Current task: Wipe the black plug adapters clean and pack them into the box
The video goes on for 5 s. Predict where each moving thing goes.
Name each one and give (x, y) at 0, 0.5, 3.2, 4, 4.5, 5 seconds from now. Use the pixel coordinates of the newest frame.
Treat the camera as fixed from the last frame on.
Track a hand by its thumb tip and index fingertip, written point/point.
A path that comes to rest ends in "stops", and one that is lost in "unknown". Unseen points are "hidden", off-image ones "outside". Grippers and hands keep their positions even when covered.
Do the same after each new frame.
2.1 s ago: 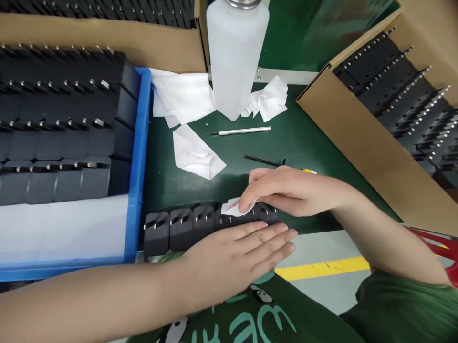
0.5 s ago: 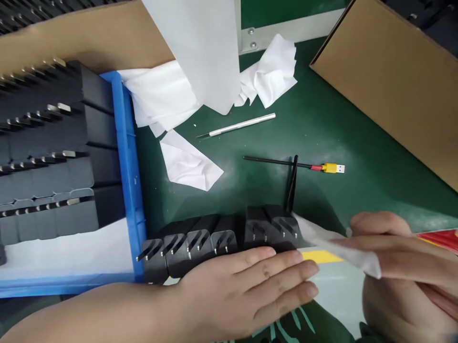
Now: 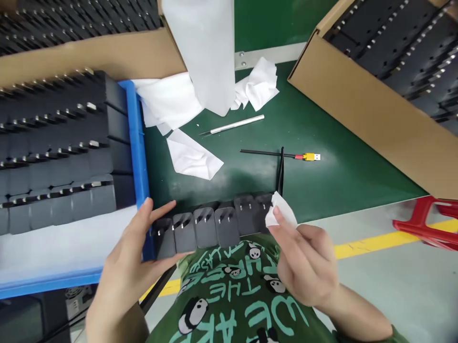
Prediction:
white wiping cloth: (281, 212) (281, 219) (165, 235) (232, 181) (237, 156) hidden
three black plug adapters: (185, 232) (185, 232) (124, 244) (16, 304) hidden hidden
left hand: (183, 243)/(145, 198) (176, 251)/(135, 204) (38, 232)/(129, 230) unknown
right hand: (285, 238)/(267, 228) (281, 253)/(257, 241) unknown

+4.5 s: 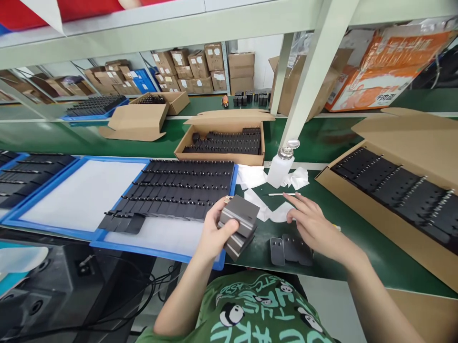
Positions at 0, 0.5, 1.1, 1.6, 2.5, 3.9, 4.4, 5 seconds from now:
three black plug adapters: (238, 225) (281, 231) (384, 213) (434, 207) (397, 180) hidden hidden hidden
three black plug adapters: (291, 251) (291, 251) (291, 251) (291, 251) (291, 251) (291, 251) (291, 250) (300, 252)
left hand: (238, 220)/(237, 205) (278, 279)/(265, 193) (413, 239)/(401, 202) (425, 185)/(392, 181) (424, 157)/(389, 170) (360, 178)/(355, 179) (291, 280)/(286, 226) (311, 267)/(300, 239)
right hand: (303, 219)/(297, 225) (326, 236)/(297, 202) (381, 231)/(406, 197) outside (398, 188)/(406, 169) (422, 217)/(410, 216) (305, 268)/(302, 230) (334, 267)/(336, 241)

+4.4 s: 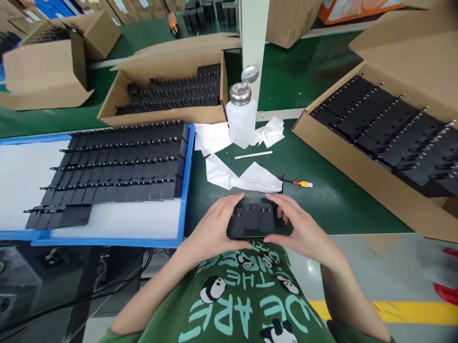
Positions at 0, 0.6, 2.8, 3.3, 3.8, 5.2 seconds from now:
white wiping cloth: (258, 178) (258, 178) (229, 202) (259, 199) hidden hidden
three black plug adapters: (250, 220) (263, 218) (197, 210) (197, 207) (276, 186) outside
left hand: (250, 248)/(246, 196) (273, 232)/(266, 204) (172, 173)/(210, 187) (166, 168)/(206, 181) (274, 143)/(276, 161) outside
right hand: (265, 235)/(264, 197) (295, 230)/(300, 204) (201, 258)/(187, 254) (251, 223)/(242, 207) (278, 216)/(272, 209) outside

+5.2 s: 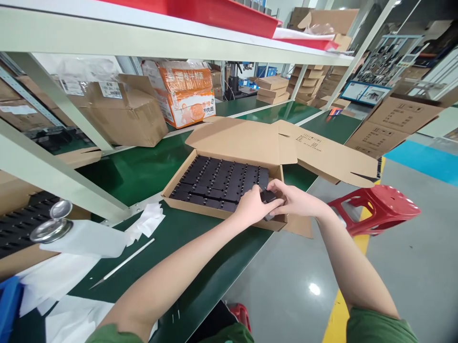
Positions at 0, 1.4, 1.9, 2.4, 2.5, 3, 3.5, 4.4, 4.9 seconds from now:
three black plug adapters: (268, 198) (263, 206) hidden hidden hidden hidden hidden hidden hidden
right hand: (270, 214)/(267, 193) (265, 213)/(262, 203) unknown

